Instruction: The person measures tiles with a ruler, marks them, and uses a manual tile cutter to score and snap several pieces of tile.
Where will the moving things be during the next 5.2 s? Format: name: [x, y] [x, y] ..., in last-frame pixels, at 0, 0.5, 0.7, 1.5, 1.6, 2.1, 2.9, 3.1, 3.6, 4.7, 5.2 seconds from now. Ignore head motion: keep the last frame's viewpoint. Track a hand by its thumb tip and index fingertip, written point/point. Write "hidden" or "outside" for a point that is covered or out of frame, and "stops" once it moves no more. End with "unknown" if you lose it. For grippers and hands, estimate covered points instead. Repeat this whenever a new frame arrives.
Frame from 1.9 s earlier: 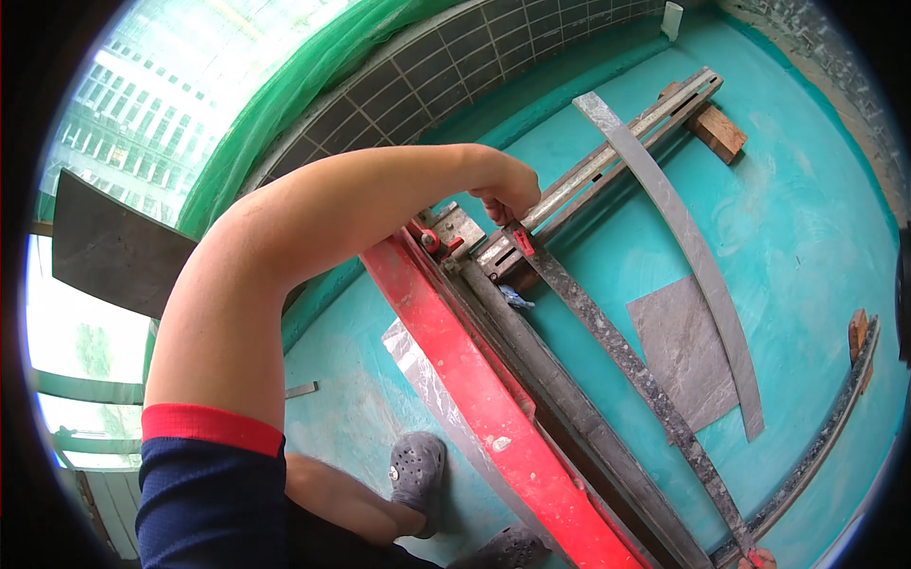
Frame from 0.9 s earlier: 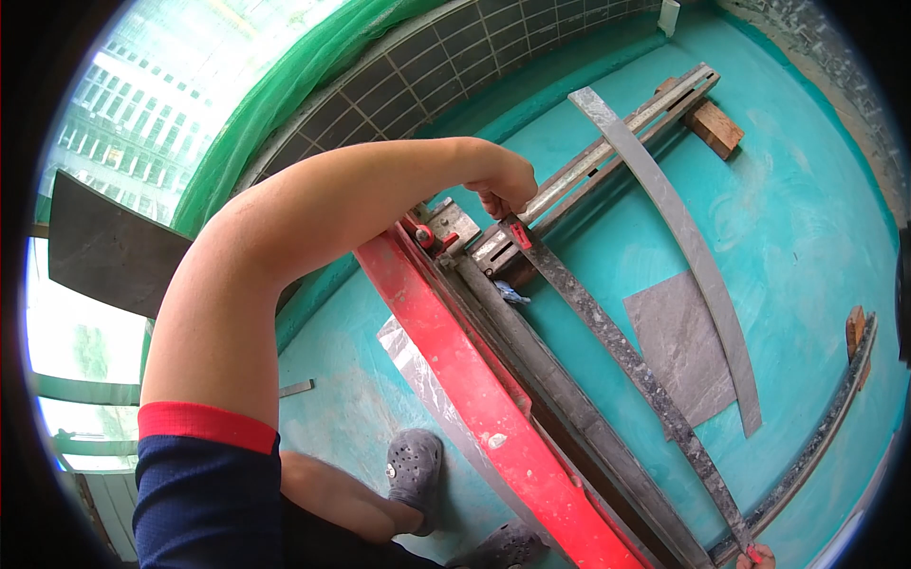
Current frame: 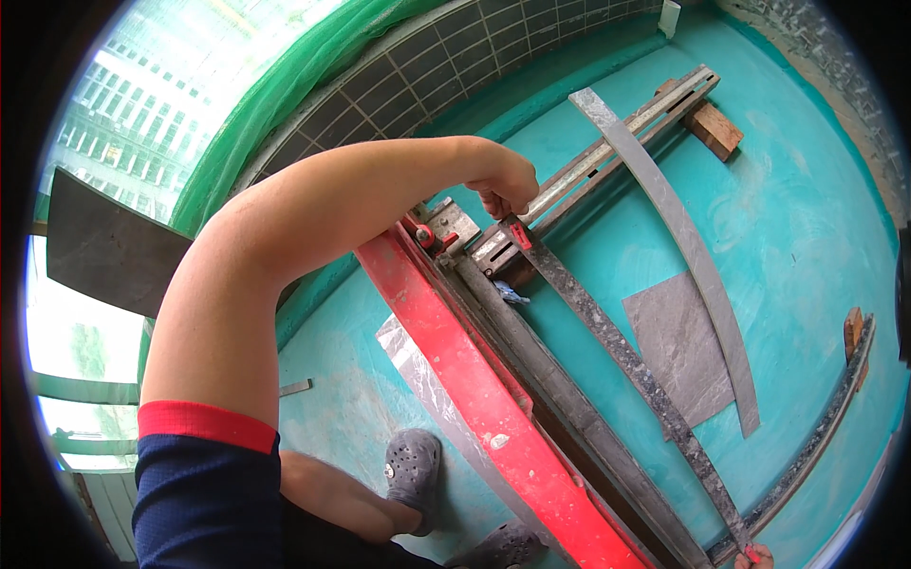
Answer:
speckled metal guide bar with red levers: [633, 370] [634, 369] [634, 370] [649, 376] [642, 391] [706, 451] [718, 457] [718, 456] [688, 432] [647, 348] [629, 344]
left hand: [521, 211]/[515, 214] [522, 212]/[515, 214] [521, 213]/[513, 215] [525, 207]/[511, 204] [499, 208]/[491, 201] [484, 189]/[476, 190] [485, 186]/[477, 188] [488, 187]/[479, 188] [487, 188]/[481, 191] [251, 174]/[259, 159] [280, 379]/[279, 373]
right hand: [751, 551]/[752, 547] [750, 551]/[750, 548] [749, 551]/[750, 547] [753, 552]/[750, 552] [756, 547]/[749, 549] [762, 535]/[756, 533] [761, 532]/[758, 530] [762, 532]/[758, 530] [775, 541]/[764, 544] [615, 257]/[620, 225] [519, 209]/[525, 213]

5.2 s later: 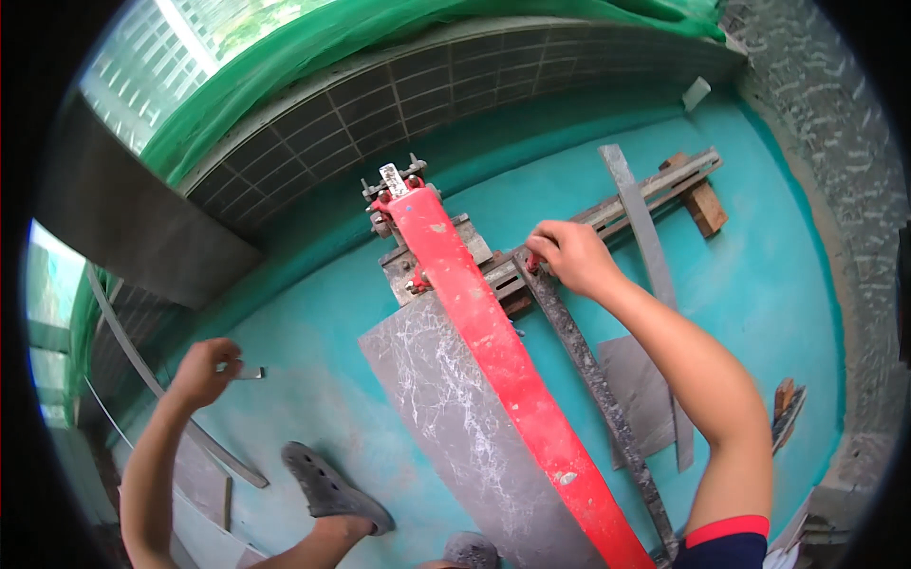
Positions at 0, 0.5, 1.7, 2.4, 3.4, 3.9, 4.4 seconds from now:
speckled metal guide bar with red levers: [601, 391] [608, 425] stops
wide gray marbled tile: [467, 434] [489, 451] [577, 453] [582, 455] [553, 475] [536, 461] [543, 483]
red tile cutter handle: [510, 370] [510, 370] [510, 370] [510, 370] [604, 363] [708, 533] outside
left hand: [241, 364]/[241, 356] [417, 428]/[437, 434] [480, 406]/[481, 418] [457, 430]/[456, 417] [505, 415]/[484, 427] [491, 370]/[479, 373] [488, 370]/[486, 371]
right hand: [539, 247]/[541, 251] [693, 391]/[689, 404] outside outside [589, 524]/[630, 480] outside outside

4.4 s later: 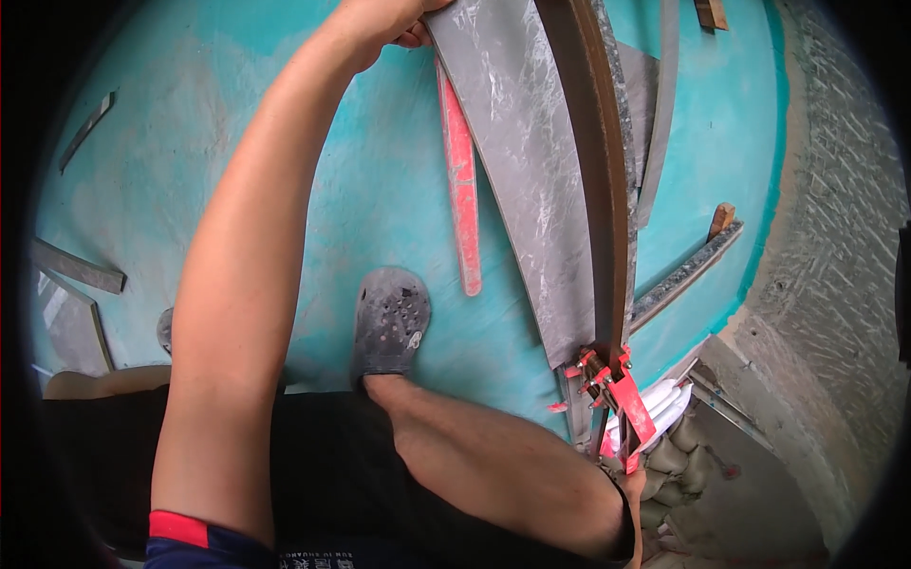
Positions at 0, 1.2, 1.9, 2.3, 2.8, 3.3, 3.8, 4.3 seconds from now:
wide gray marbled tile: [541, 142] [550, 95] [537, 83] [655, 141] stops
red tile cutter handle: [633, 413] [699, 44] outside [697, 10] stops
gray marbled tile strip: hidden hidden hidden [396, 100] [366, 108] hidden [738, 79] [707, 40]
left hand: outside/[438, 1] [470, 34]/[461, 14] outside/[461, 16] [297, 33]/[341, 17] unknown
right hand: [617, 476]/[626, 467] [689, 295]/[700, 267] [698, 152]/[709, 134] [484, 300]/[544, 246] [504, 346]/[520, 325] [759, 377]/[747, 373] [710, 100]/[685, 128] [677, 89]/[672, 114]

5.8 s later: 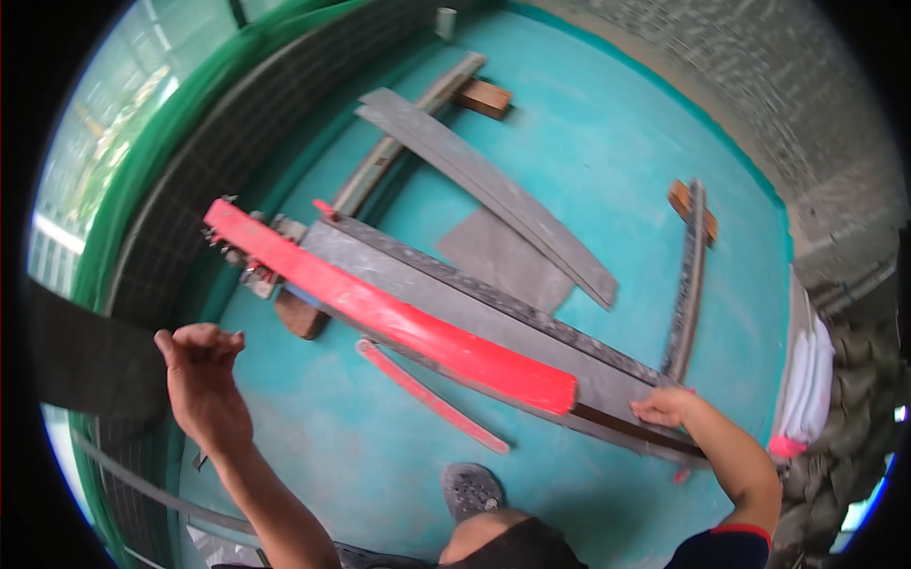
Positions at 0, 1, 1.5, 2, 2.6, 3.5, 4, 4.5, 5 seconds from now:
wide gray marbled tile: [481, 316] [348, 248] [97, 468] [119, 452] [165, 486] [174, 470] [199, 511] [158, 546] [273, 533]
left hand: [157, 344]/[200, 339] [473, 228]/[466, 219] [169, 436]/[141, 422] outside [204, 527]/[224, 538] [195, 502]/[205, 509] [168, 518]/[173, 506] outside [235, 548]/[237, 552]

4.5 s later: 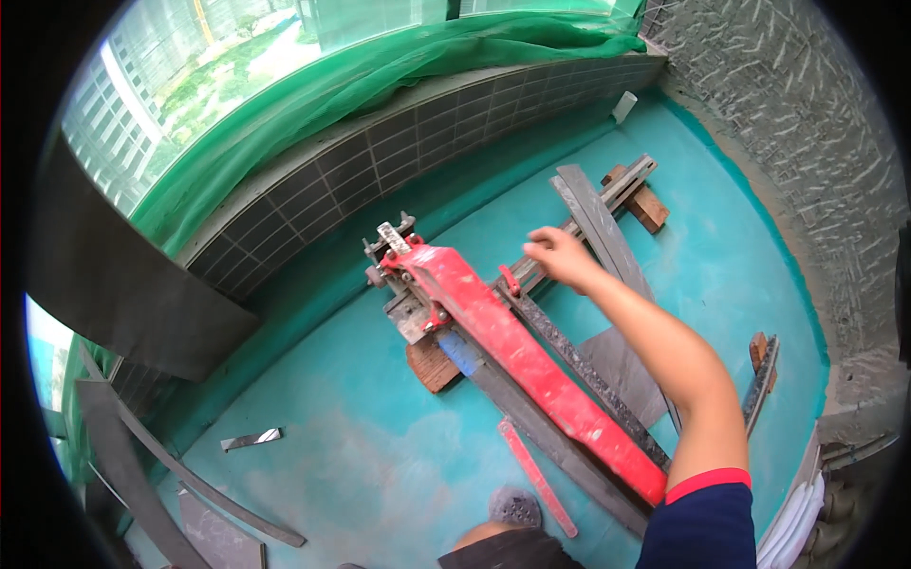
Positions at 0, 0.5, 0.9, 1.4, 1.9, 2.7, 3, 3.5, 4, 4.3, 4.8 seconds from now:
speckled metal guide bar with red levers: [587, 370] [587, 370] [597, 389] [609, 393] [609, 393] [609, 393] [609, 393] [609, 393] [638, 369] [660, 342] [666, 327]
wide gray marbled tile: [135, 491] [286, 528] [325, 506] [325, 512] [315, 511] [326, 509] [316, 496] [346, 498] [322, 521] [318, 517] [330, 517]
gray marbled tile strip: [626, 270] [626, 270] [626, 270] [632, 281] [653, 270] stops
left hand: outside [250, 547]/[248, 550] [270, 518]/[270, 521] [267, 523]/[267, 522] [264, 525]/[262, 531] [265, 511]/[262, 518] [270, 501]/[263, 517] [282, 498]/[275, 516] [271, 527]/[274, 533] [265, 524]/[263, 526] [277, 529]/[277, 529]
right hand: [525, 249]/[529, 246] [547, 281]/[553, 287] [597, 405]/[608, 384] [638, 340]/[655, 308] [658, 320]/[672, 294] [707, 415]/[710, 422] [733, 495]/[732, 499] [706, 457]/[712, 458] [652, 408]/[667, 400] [672, 376]/[685, 373] [680, 353]/[692, 349]

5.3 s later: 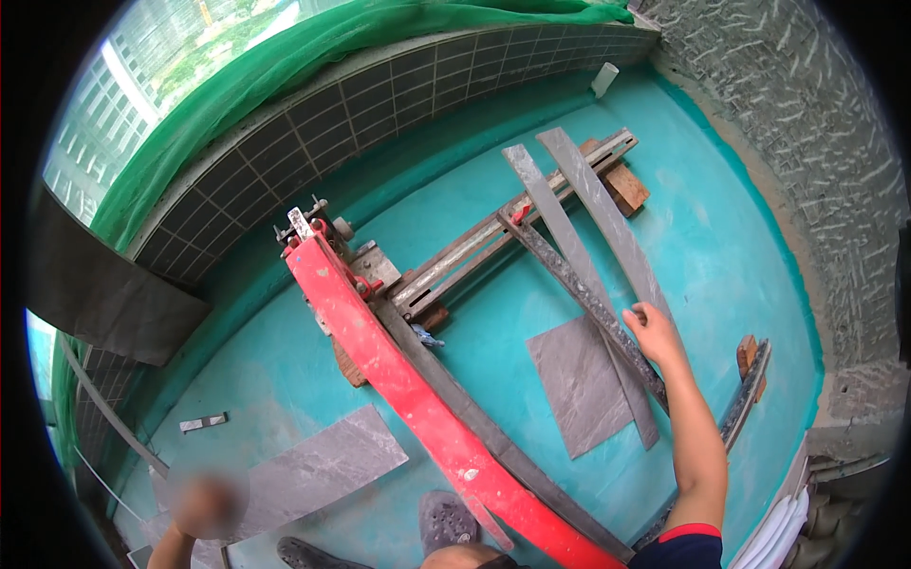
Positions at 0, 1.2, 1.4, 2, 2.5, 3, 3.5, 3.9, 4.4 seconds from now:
speckled metal guide bar with red levers: [623, 341] [623, 341] [623, 341] [623, 341] [650, 302] [655, 320] stops
wide gray marbled tile: [278, 492] [278, 483] [277, 482] [291, 454] [316, 410] [347, 377] [384, 345] [393, 333] [398, 327]
narrow gray tile strip: [588, 277] [560, 329] [560, 357] [560, 374] [560, 374] [573, 355] [571, 341] [595, 334] [601, 353]
left hand: [227, 505]/[225, 514] [228, 500]/[220, 505] [226, 497]/[221, 505] [237, 486]/[228, 488] [256, 414]/[247, 437] [294, 388]/[286, 410] [311, 371]/[313, 387] [323, 365]/[320, 369] [332, 341]/[333, 348]
right hand: [627, 312]/[634, 315] [610, 369]/[616, 389] [603, 385]/[610, 402] [600, 377]/[612, 373] [634, 314]/[650, 303] [562, 365]/[581, 337] [532, 340]/[549, 306] [570, 315]/[589, 280] [574, 321]/[589, 294]

